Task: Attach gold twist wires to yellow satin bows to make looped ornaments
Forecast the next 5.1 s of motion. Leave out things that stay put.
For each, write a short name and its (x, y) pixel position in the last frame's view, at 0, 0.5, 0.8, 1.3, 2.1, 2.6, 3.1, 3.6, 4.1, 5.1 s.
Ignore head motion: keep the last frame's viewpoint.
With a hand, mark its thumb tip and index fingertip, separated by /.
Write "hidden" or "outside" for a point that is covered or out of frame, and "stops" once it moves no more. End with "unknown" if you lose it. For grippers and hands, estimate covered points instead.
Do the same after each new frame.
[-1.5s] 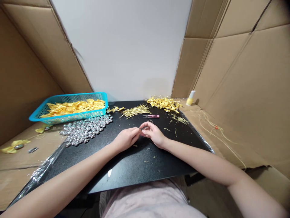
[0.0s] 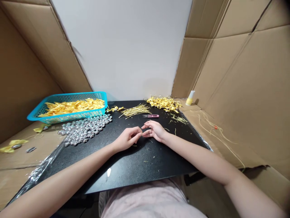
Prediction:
left hand: (142, 135)/(141, 139) (138, 133)/(139, 137) (137, 132)/(138, 135) (137, 130)/(137, 133) (140, 130)/(138, 134) (140, 131)/(138, 136) (140, 132)/(138, 137) (140, 135)/(138, 139) (141, 135)/(139, 139) (141, 134)/(140, 137)
right hand: (144, 125)/(145, 124) (143, 133)/(144, 127) (141, 133)/(143, 129) (141, 135)/(140, 127) (144, 129)/(145, 132) (141, 131)/(143, 132) (142, 131)/(142, 132) (141, 135)/(143, 134) (141, 135)/(143, 136) (142, 134)/(144, 132)

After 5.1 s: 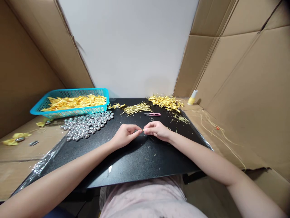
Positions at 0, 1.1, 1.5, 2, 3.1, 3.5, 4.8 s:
pink thread snips: (153, 114) (153, 114) (153, 114) (153, 114) (153, 116) (156, 110) (151, 128)
left hand: (142, 131)/(141, 135) (146, 133)/(145, 135) (145, 134)/(142, 139) (143, 132)/(143, 136) (143, 132)/(145, 136) (144, 132)/(146, 134) (144, 136)/(143, 141)
right hand: (144, 131)/(145, 130) (145, 130)/(145, 129) (144, 135)/(142, 128) (146, 129)/(145, 128) (154, 119)/(155, 117) (156, 112)/(154, 112) (145, 132)/(146, 132)

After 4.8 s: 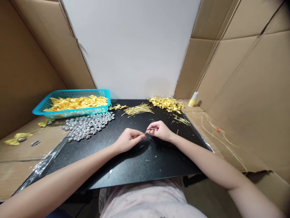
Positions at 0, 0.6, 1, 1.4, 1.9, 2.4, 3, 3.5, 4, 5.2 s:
pink thread snips: (152, 129) (156, 122) (153, 129) (155, 123) (152, 122) (146, 126) (149, 126) (148, 126) (148, 126) (150, 123)
gold twist wire: (145, 133) (146, 132) (145, 133) (146, 132) (141, 123) (137, 122) (139, 121) (142, 124) (142, 124) (141, 130)
left hand: (145, 137)/(144, 142) (145, 136)/(144, 142) (145, 137)/(144, 143) (145, 136)/(144, 142) (140, 128)/(143, 130) (139, 127)/(142, 129) (139, 127)/(142, 129) (141, 129)/(143, 131) (141, 129)/(143, 132) (140, 133)/(140, 136)
right hand: (146, 133)/(147, 133) (150, 125)/(150, 127) (147, 133)/(147, 133) (149, 127)/(150, 128) (150, 121)/(153, 129) (145, 125)/(150, 132) (148, 124)/(154, 132) (147, 125)/(154, 132) (147, 125)/(154, 132) (150, 125)/(150, 124)

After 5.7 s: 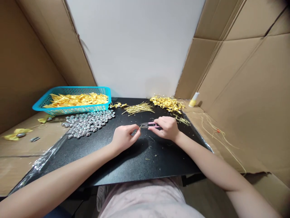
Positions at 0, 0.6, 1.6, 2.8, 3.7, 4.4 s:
pink thread snips: (151, 125) (152, 123) (150, 126) (151, 125) (155, 119) (153, 122)
right hand: (149, 129)/(155, 126) (150, 126)/(155, 124) (148, 128)/(155, 127) (149, 125)/(155, 128) (153, 118)/(157, 124) (149, 126)/(156, 125)

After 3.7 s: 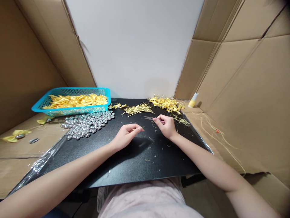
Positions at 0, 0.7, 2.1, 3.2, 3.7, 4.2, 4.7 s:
pink thread snips: (155, 119) (152, 123) (150, 124) (152, 121) (174, 113) (169, 121) (170, 118)
gold twist wire: (142, 128) (140, 125) (140, 126) (127, 114) (113, 104) (113, 102) (120, 100)
left hand: (142, 129)/(143, 133) (139, 127)/(137, 132) (140, 127)/(140, 133) (128, 115)/(128, 119) (114, 105)/(115, 108) (115, 105)/(115, 108) (122, 102)/(121, 107)
right hand: (153, 119)/(157, 124) (149, 127)/(156, 125) (148, 128)/(155, 127) (151, 119)/(152, 127) (174, 108)/(167, 113) (168, 116)/(160, 128) (171, 120)/(173, 122)

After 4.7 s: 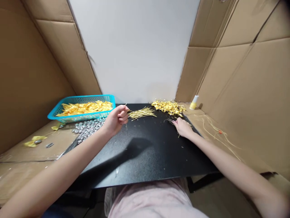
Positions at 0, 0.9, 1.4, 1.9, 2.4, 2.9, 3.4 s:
gold twist wire: (126, 106) (138, 111) (145, 115) (152, 138) (159, 161) hidden hidden
left hand: (127, 107)/(127, 112) (149, 138)/(148, 146) (145, 115)/(146, 122) (153, 146)/(148, 154) (158, 162)/(154, 165) (159, 169)/(154, 168) (153, 140)/(152, 136)
right hand: (174, 122)/(176, 124) (145, 120)/(144, 123) (149, 128)/(146, 135) (142, 129)/(141, 130) (145, 126)/(143, 128) (150, 121)/(148, 123) (153, 121)/(150, 124)

